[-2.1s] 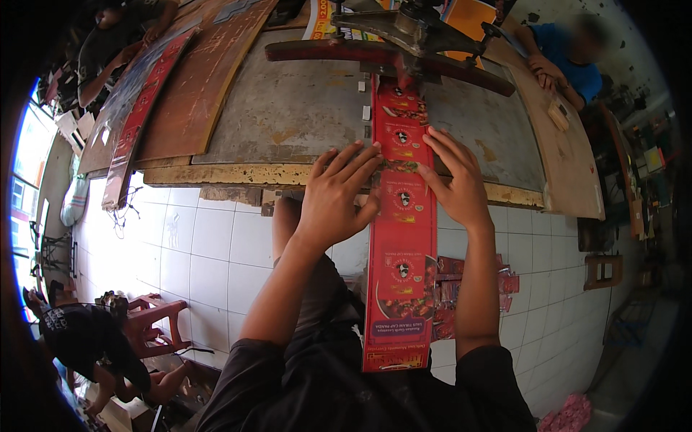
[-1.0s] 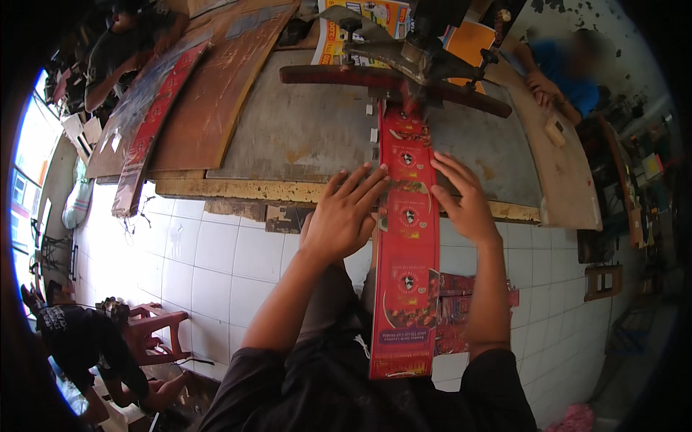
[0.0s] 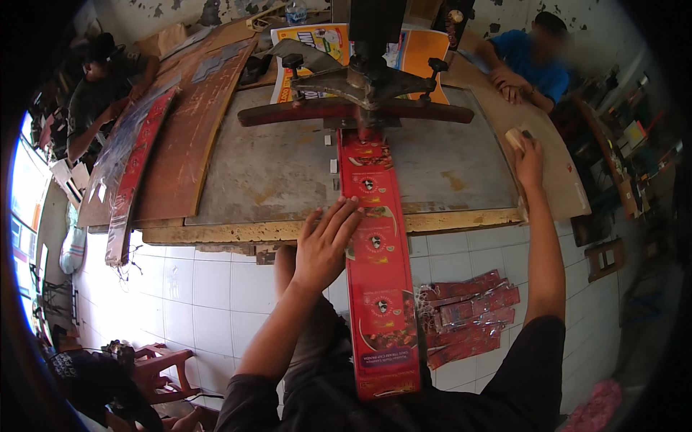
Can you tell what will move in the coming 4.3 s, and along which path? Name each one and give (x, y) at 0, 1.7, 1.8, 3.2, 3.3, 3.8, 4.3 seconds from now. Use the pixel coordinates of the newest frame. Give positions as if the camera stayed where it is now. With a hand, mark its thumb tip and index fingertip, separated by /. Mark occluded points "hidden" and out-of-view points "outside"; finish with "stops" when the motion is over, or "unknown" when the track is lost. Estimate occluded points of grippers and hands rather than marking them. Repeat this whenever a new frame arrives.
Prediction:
small wooden block: (518, 139) (360, 156) stops
left hand: (344, 237)/(359, 209) (350, 236)/(363, 212) (352, 236)/(363, 212) (326, 167)/(336, 142) (326, 163)/(336, 137) (328, 164)/(339, 134) (322, 175)/(323, 150)
right hand: (518, 146)/(522, 134) (376, 177)/(366, 158) (376, 177)/(366, 159) (376, 172)/(372, 155) (376, 172)/(372, 155) (377, 172)/(373, 155) (374, 171)/(378, 151)

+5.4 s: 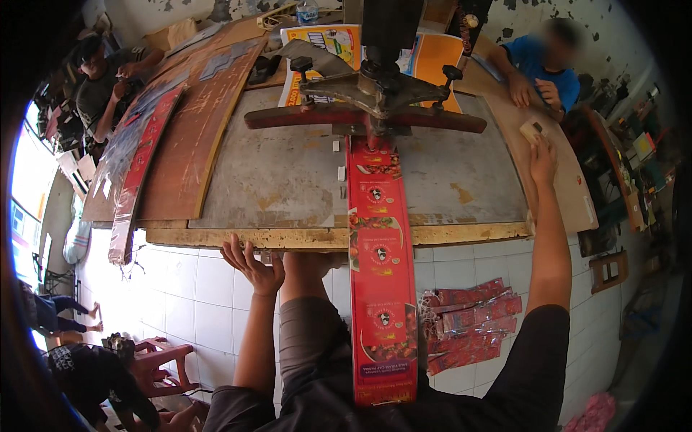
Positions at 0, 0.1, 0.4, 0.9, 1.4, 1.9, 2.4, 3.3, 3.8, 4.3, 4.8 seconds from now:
long red printed packaging strip: (382, 261) (382, 261) (382, 261) (382, 261) (382, 261) (382, 261) (382, 261) (385, 269) (380, 237) stops
left hand: (272, 249)/(247, 238) (272, 249)/(246, 238) (272, 247)/(244, 240) (273, 247)/(245, 241) (272, 248)/(245, 242) (274, 247)/(247, 240) (275, 249)/(250, 236) (362, 338)/(342, 292) (344, 279)/(333, 243) (357, 256)/(355, 222) (355, 257)/(354, 222)
right hand: (532, 149)/(537, 140) (532, 146)/(538, 135) (531, 148)/(539, 138) (534, 154)/(538, 144) (533, 154)/(537, 149) (534, 154)/(535, 149) (538, 156)/(540, 153) (416, 316)/(426, 282) (408, 260)/(410, 234) (409, 248)/(415, 223) (410, 251)/(415, 225)

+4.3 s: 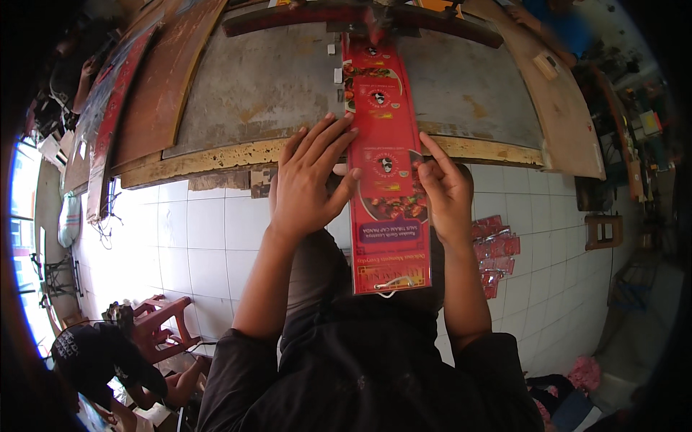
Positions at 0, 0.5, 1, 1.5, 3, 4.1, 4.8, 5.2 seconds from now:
small wooden block: (547, 65) (547, 65) (547, 65) (547, 65) (544, 68) (374, 74) stops
right hand: (418, 163)/(423, 135) (419, 166)/(422, 138) (421, 167)/(424, 138) (421, 166)/(425, 137) (541, 73)/(547, 64) (389, 108)/(375, 81) (384, 91)/(375, 67) (387, 88)/(383, 67)

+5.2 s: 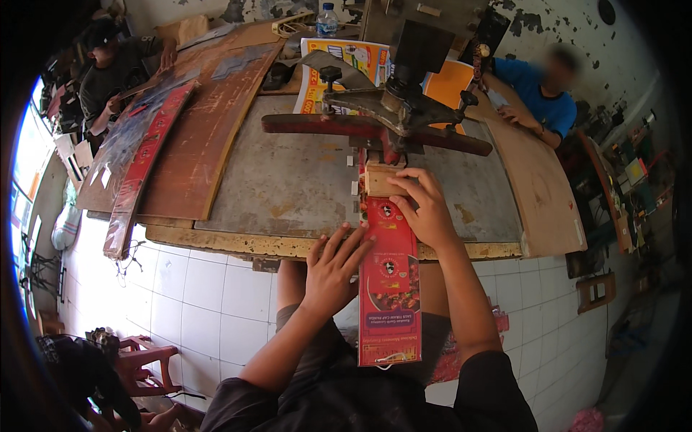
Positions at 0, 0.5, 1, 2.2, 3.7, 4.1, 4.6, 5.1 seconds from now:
small wooden block: (383, 180) (383, 180) (381, 180) (381, 182) (388, 184) (510, 188) (535, 153) (534, 153)
left hand: (361, 271)/(371, 238) (334, 257)/(359, 231) (342, 180)/(355, 158) (332, 185)/(353, 161) (330, 186)/(334, 180) (249, 279)/(233, 248) (260, 250)/(219, 245) (251, 270)/(224, 254)
right hand: (394, 199)/(392, 181) (394, 199)/(393, 181) (394, 198)/(392, 181) (413, 185)/(415, 171) (394, 200)/(400, 182) (510, 208)/(518, 199) (530, 172)/(536, 159) (532, 173)/(536, 162)

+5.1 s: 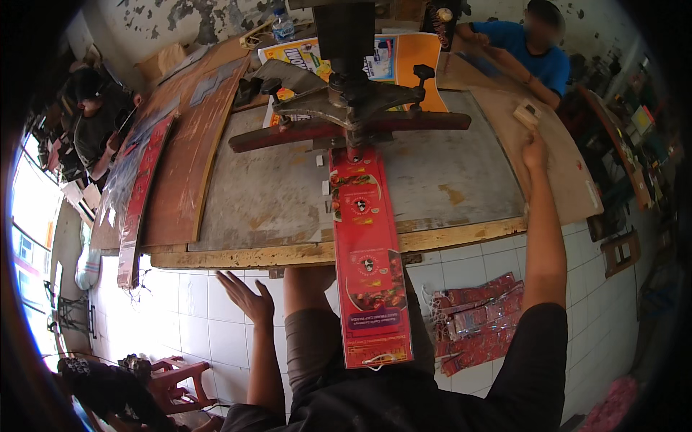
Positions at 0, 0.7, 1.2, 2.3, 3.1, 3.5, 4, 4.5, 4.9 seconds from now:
long red printed packaging strip: (367, 244) (367, 244) (367, 244) (367, 244) (367, 244) (367, 244) (358, 250) (358, 218) (359, 222)
left hand: (254, 280)/(225, 270) (278, 317)/(278, 306) (287, 350)/(286, 342) (292, 262)/(268, 248) (290, 264)/(266, 249) (329, 321)/(294, 280) (369, 353)/(354, 295) (366, 309)/(347, 246) (365, 307)/(346, 244)
right hand: (530, 136)/(532, 124) (523, 134)/(524, 126) (522, 134)/(522, 129) (523, 210)/(523, 194) (508, 233)/(515, 215) (458, 296)/(470, 255) (403, 360)/(404, 285) (398, 304)/(403, 241) (397, 303)/(403, 240)

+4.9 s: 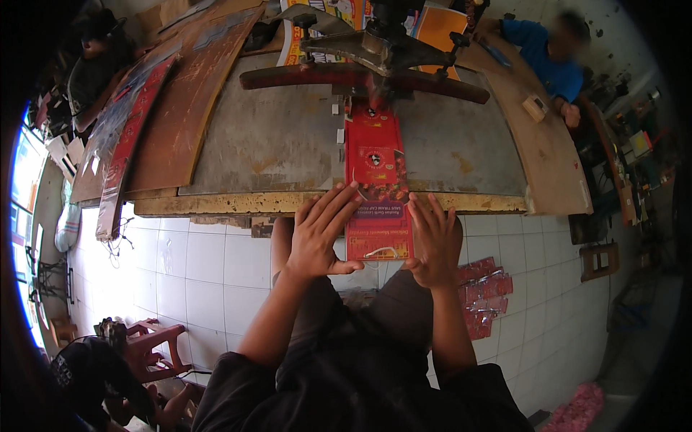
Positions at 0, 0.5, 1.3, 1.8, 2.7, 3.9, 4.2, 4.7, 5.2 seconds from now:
long red printed packaging strip: (376, 173) (376, 173) (378, 172) (378, 172) (383, 173) (377, 172) (378, 172) (376, 128) (378, 173)
small wooden block: (535, 108) (535, 108) (535, 108) (535, 108) (535, 108) (528, 111) (501, 144) (388, 172) (374, 130)
left hand: (371, 265)/(355, 197) (372, 264)/(354, 196) (372, 263)/(356, 195) (372, 261)/(355, 195) (360, 262)/(343, 193) (348, 214)/(357, 196) stops
right hand: (404, 262)/(412, 200) (405, 260)/(412, 199) (407, 261)/(414, 199) (407, 260)/(411, 199) (384, 262)/(400, 200) (526, 119)/(531, 110) (507, 166)/(510, 152) (403, 211)/(398, 185) (385, 151)/(380, 132)

